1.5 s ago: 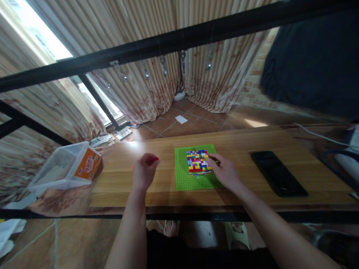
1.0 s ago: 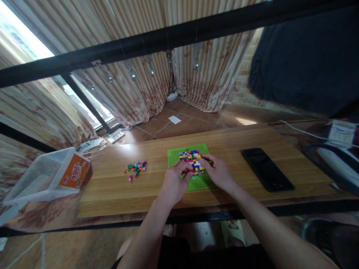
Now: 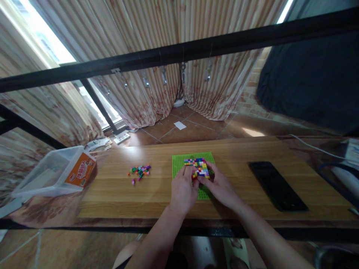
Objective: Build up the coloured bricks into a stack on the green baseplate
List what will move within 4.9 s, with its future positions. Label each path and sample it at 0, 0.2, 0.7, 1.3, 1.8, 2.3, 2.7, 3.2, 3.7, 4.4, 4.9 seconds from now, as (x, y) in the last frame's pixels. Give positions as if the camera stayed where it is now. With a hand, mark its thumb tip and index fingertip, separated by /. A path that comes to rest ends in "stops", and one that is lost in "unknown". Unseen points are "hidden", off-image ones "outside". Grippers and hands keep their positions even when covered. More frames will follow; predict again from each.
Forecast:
left hand: (195, 179)/(198, 173) (195, 179)/(197, 170) (196, 180)/(198, 170) (177, 175)/(178, 166) (137, 182)/(137, 179) (138, 178)/(140, 178) (170, 176)/(174, 179) (190, 185)/(191, 186) (193, 183)/(195, 186) (191, 180)/(191, 167) (192, 180)/(191, 165)
right hand: (199, 176)/(203, 163) (199, 175)/(203, 164) (199, 175)/(202, 165) (204, 167)/(207, 157) (195, 175)/(198, 163) (197, 173)/(199, 162) (204, 165)/(203, 162) (205, 166)/(202, 162) (206, 166)/(203, 163) (192, 176)/(203, 158) (192, 177)/(203, 158)

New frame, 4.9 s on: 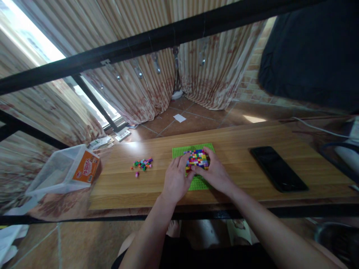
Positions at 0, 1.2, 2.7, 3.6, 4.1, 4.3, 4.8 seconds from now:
black smartphone: (277, 168) (277, 168) (274, 164) (273, 165) stops
right hand: (193, 166)/(202, 147) (196, 166)/(205, 146) (258, 162)/(286, 154) (260, 170)/(284, 161) (261, 169)/(283, 160) (261, 169)/(282, 160) (258, 168)/(280, 159)

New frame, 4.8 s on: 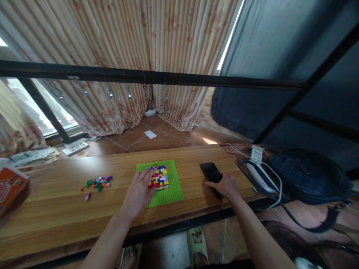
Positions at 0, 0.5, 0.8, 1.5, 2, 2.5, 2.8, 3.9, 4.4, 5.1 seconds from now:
left hand: (153, 186)/(157, 172) (153, 185)/(156, 171) (153, 185)/(156, 171) (156, 182)/(156, 171) (139, 177)/(140, 172) (150, 180)/(150, 176) (151, 179)/(152, 176) (147, 175)/(148, 168) (151, 174)/(150, 169) (107, 187)/(112, 184)
right hand: (207, 182)/(221, 174) (210, 180)/(215, 173) (219, 182)/(220, 174) (216, 159)/(219, 158) (149, 191)/(157, 170) (156, 190)/(156, 170) (156, 190)/(156, 170) (166, 171)/(168, 165) (165, 172)/(166, 166) (167, 171)/(167, 170)

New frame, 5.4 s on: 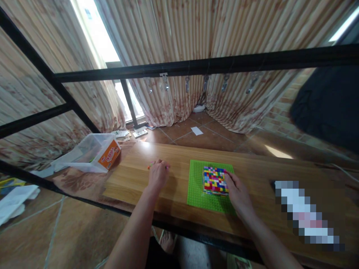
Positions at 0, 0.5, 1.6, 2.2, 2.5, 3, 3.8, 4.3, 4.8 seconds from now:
left hand: (166, 168)/(169, 169) (207, 183)/(211, 187) (212, 186)/(215, 192) (211, 185)/(205, 177) (212, 185)/(206, 177) (213, 186)/(205, 178) (212, 184)/(203, 171) (212, 184)/(207, 173) (211, 184)/(207, 172)
right hand: (226, 174)/(222, 172) (226, 173)/(222, 170) (225, 173)/(221, 170) (226, 173)/(221, 171) (226, 173)/(221, 170) (226, 173)/(222, 171) (225, 174)/(222, 171) (222, 176)/(223, 170) (219, 178)/(224, 169)

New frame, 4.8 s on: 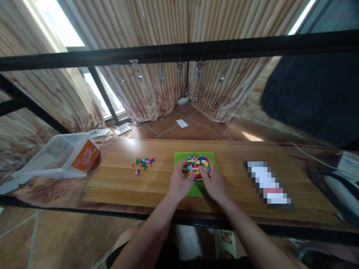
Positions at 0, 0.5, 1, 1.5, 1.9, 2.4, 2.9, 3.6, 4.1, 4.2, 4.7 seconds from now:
small pink-purple brick: (137, 172) (137, 172) (142, 168) (146, 164) (156, 166) hidden hidden (186, 176) (191, 176) (191, 176) hidden
left hand: (195, 173)/(190, 162) (173, 167)/(171, 163) (138, 173)/(138, 174) (148, 162)/(151, 163) (157, 166)/(162, 166) (153, 167)/(156, 168) (149, 164)/(151, 166) (187, 176)/(188, 179) (190, 178)/(195, 180) (191, 178)/(194, 180) (190, 178)/(191, 172)

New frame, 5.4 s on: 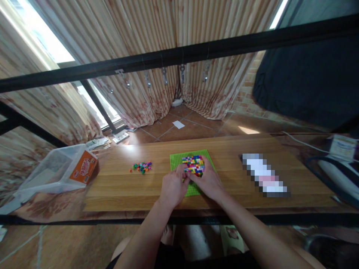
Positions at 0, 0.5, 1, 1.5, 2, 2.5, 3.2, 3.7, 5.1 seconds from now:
left hand: (187, 176)/(187, 171) (187, 177)/(186, 169) (187, 177)/(187, 170) (187, 178)/(188, 169) (186, 178)/(188, 169) (189, 176)/(188, 168) (166, 174)/(170, 166) (147, 173)/(150, 170) (186, 177)/(185, 171)

